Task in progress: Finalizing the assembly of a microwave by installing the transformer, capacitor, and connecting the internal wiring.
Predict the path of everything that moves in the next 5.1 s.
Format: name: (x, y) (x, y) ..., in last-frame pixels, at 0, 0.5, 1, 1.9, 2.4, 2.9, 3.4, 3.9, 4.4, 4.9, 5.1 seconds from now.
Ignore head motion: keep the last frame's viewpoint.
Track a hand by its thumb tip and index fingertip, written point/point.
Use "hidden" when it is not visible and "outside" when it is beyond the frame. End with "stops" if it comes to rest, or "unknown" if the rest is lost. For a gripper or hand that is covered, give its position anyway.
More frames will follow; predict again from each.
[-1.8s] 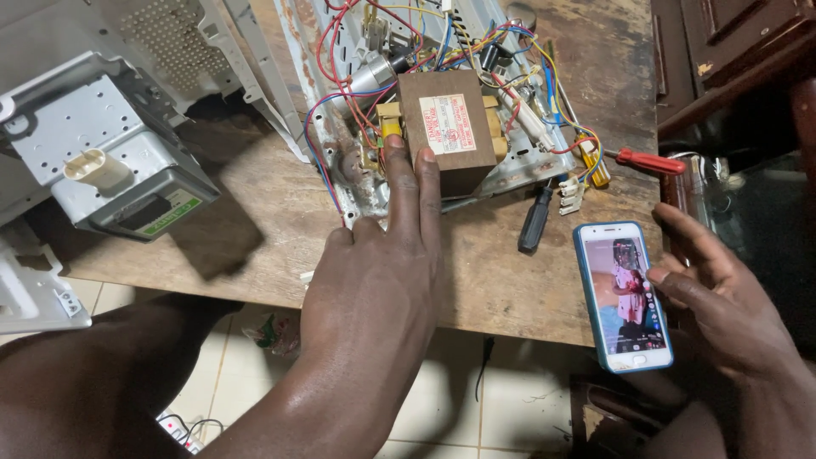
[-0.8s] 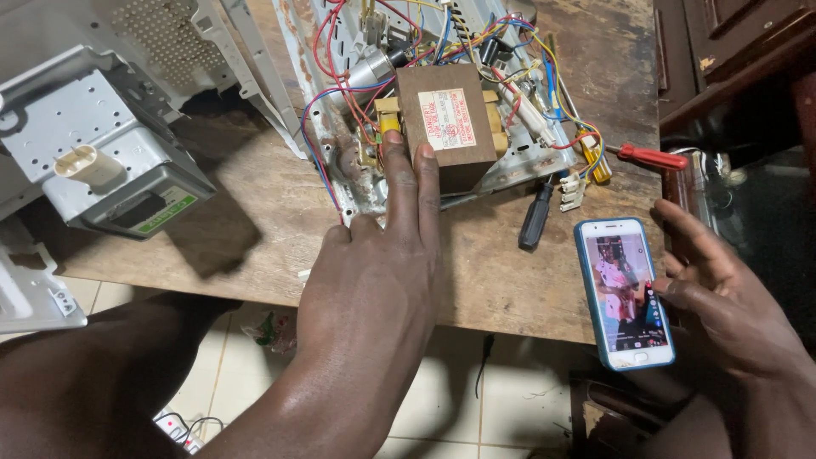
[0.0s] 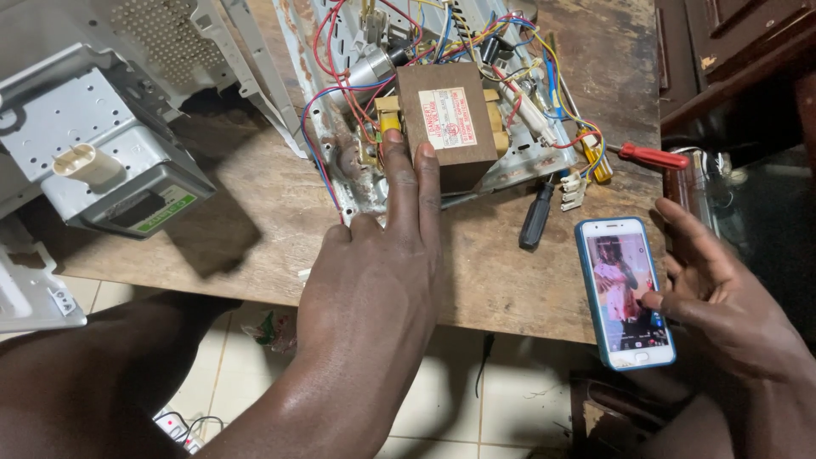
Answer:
left hand: (400, 246)/(421, 150) (399, 243)/(419, 151) (400, 245)/(420, 151) (402, 245)/(419, 152) (397, 248)/(417, 151) (400, 249)/(423, 155) (401, 250)/(424, 154) (429, 240)/(412, 148) (418, 294)/(433, 245) (410, 290)/(435, 252) (408, 290)/(430, 253)
right hand: (644, 304)/(658, 200) (647, 271)/(659, 204) (652, 267)/(659, 205) (649, 286)/(661, 198) (653, 252)/(673, 197) (648, 273)/(667, 198) (650, 287)/(663, 199) (687, 215)/(634, 229) (659, 204)/(611, 221) (655, 205)/(630, 230) (655, 202)/(628, 234)

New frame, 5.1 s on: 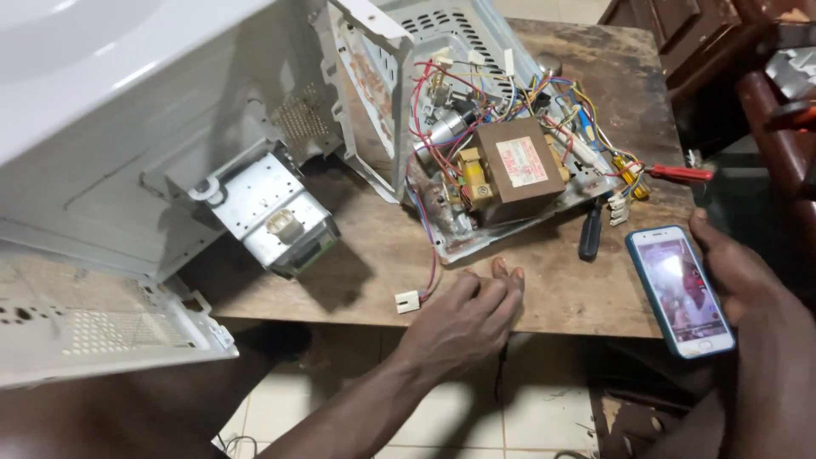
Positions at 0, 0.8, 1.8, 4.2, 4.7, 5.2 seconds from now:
brown transformer with attached wiring and components: (515, 170) (515, 170) (516, 174) hidden hidden (461, 189)
white plug connector with blue and red wires: (407, 302) hidden hidden outside outside outside
left hand: (505, 301)/(519, 269) (466, 205)/(436, 232) (448, 229)/(456, 218) unknown
right hand: (689, 210)/(668, 240) (595, 232)/(603, 211) (502, 189)/(443, 141) unknown

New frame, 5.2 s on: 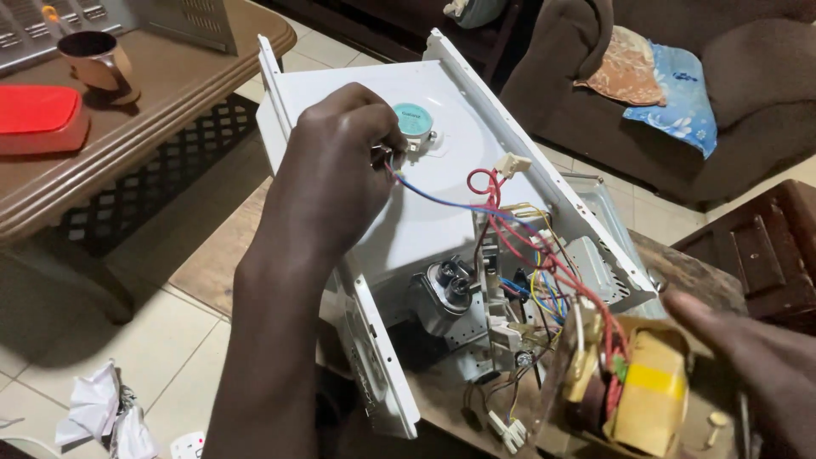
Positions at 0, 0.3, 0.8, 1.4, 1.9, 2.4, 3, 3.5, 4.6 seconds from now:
brown transformer with attached wiring and components: (631, 389) (580, 404) (565, 414) (555, 417) (546, 421) (539, 422) (532, 424) (529, 425) (515, 440)
white plug connector with blue and red wires: (383, 153) (394, 164) (402, 167) (404, 160) (406, 158) (407, 158) (399, 153) (403, 137) (404, 141)
left hand: (382, 162)/(404, 147) (387, 172)/(402, 175) (391, 183)/(394, 176) (394, 175)/(391, 172) (387, 179)/(390, 177) (392, 171)/(382, 173) (374, 167)/(387, 159) (396, 149)/(413, 113) (406, 139)/(407, 113)
right hand: (658, 407)/(664, 291) outside/(596, 327) (583, 452)/(591, 341) outside/(575, 342) outside/(558, 342) (540, 452)/(547, 351) (538, 451)/(548, 356) (528, 445)/(538, 362) outside/(510, 358)

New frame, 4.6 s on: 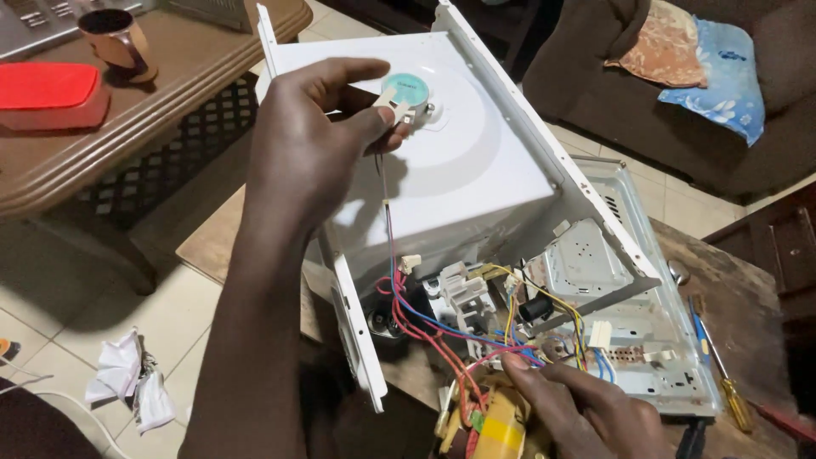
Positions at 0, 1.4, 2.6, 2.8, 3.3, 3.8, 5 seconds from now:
brown transformer with attached wiring and components: (501, 422) (487, 391) (507, 392) (532, 389) (564, 346) (542, 202) (529, 190)
white plug connector with blue and red wires: (393, 107) (399, 137) (396, 130) (399, 129) (389, 127) (385, 120) (376, 119)
left hand: (394, 104)/(397, 77) (367, 143)/(399, 144) (357, 134)/(396, 134) (365, 127)/(398, 133) (353, 135)/(381, 149) (396, 133)/(380, 127) (375, 131)/(375, 106)
right hand: (499, 444)/(501, 339) (476, 434)/(502, 325) (495, 433)/(517, 315) (526, 437)/(540, 300) (577, 309)/(536, 237) (592, 259)/(491, 117) (567, 232)/(476, 128)

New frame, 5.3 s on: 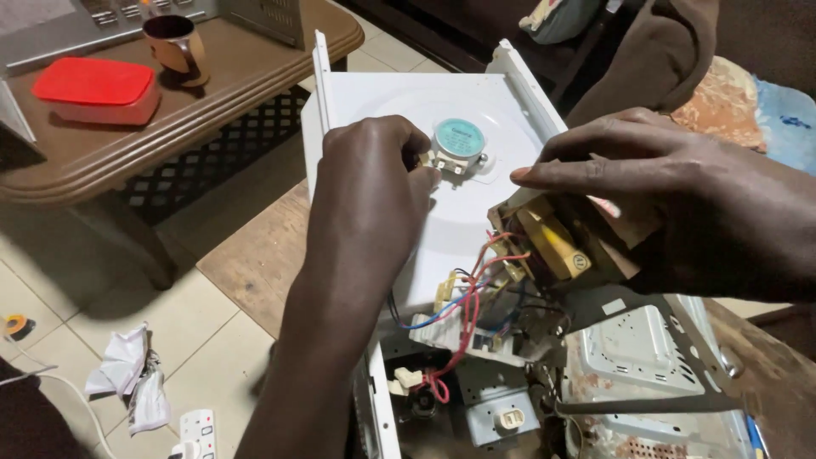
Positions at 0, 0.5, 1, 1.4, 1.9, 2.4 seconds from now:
brown transformer with attached wiring and components: (574, 240) (564, 232) (568, 216) (570, 217) (570, 215) (573, 211)
white plug connector with blue and red wires: (427, 162) (427, 167) (443, 165) stops
left hand: (436, 172)/(427, 143) (417, 180)/(428, 147) (425, 178)/(428, 177) (434, 181)/(427, 188) (435, 179)/(425, 180) (451, 183)/(430, 174)
right hand: (596, 247)/(519, 172) (596, 239)/(527, 158) (605, 270)/(597, 166) (588, 308)/(621, 192) (599, 285)/(621, 194) (599, 283)/(623, 193)

